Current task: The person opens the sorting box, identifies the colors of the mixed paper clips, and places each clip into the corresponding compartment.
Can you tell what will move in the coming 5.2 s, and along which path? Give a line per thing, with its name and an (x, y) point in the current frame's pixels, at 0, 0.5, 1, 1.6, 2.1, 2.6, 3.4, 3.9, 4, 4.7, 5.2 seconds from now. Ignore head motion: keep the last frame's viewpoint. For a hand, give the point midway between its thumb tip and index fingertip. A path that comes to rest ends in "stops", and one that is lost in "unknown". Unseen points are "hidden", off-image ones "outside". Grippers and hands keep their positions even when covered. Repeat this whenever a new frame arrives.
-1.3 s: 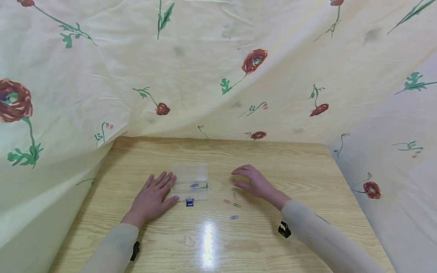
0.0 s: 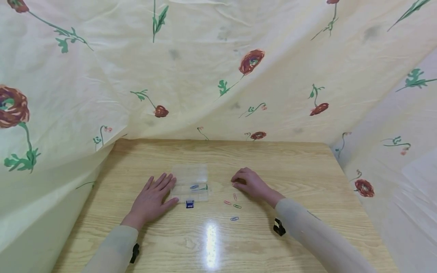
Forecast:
pink paper clip: (233, 183) (232, 186) (233, 187) (232, 187) (232, 189) (231, 192) (206, 184) (181, 188) (180, 188) (183, 191) (183, 191)
right hand: (239, 184) (240, 186) (242, 186) (240, 187) (240, 188) (240, 192) (215, 185) (190, 189) (189, 190) (214, 188) (239, 190)

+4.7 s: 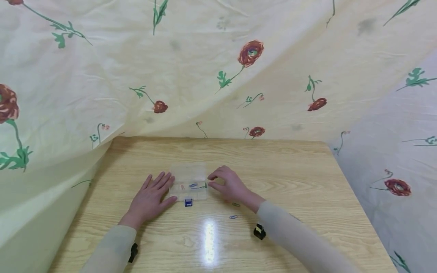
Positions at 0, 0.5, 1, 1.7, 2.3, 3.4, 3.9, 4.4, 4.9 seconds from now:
pink paper clip: (234, 192) (234, 192) (234, 192) (234, 192) (235, 191) (219, 187) (188, 182) stops
right hand: (215, 182) (239, 184) (239, 193) (243, 191) (243, 193) (227, 186) (196, 181) (190, 184) (215, 178)

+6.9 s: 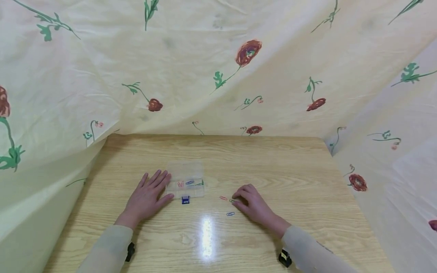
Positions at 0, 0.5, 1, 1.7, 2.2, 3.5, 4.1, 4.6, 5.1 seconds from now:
green paper clip: (233, 201) (230, 204) (230, 204) (231, 204) (231, 204) (216, 189) (197, 182) stops
right hand: (240, 202) (239, 206) (238, 206) (240, 201) (239, 204) (224, 190) (206, 181) (225, 185) (232, 197)

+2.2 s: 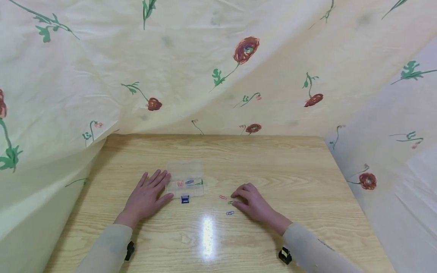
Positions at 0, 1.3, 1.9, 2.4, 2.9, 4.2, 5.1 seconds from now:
green paper clip: (231, 202) (216, 187) (196, 180) stops
pink paper clip: (223, 197) (223, 197) (223, 197) (223, 197) (223, 197) (220, 198) (201, 183)
right hand: (239, 202) (224, 188) (206, 179) (225, 183) (232, 195) (228, 198) (210, 183)

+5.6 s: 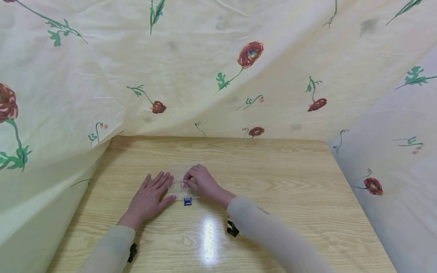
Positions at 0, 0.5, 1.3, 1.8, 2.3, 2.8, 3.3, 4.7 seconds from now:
blue paper clip: (232, 215) (232, 215) (232, 215) (232, 215) (232, 215) (232, 215) (231, 215) (224, 210)
right hand: (191, 182) (195, 182) (229, 193) (237, 203) (238, 212) (237, 213) (237, 215) (233, 210)

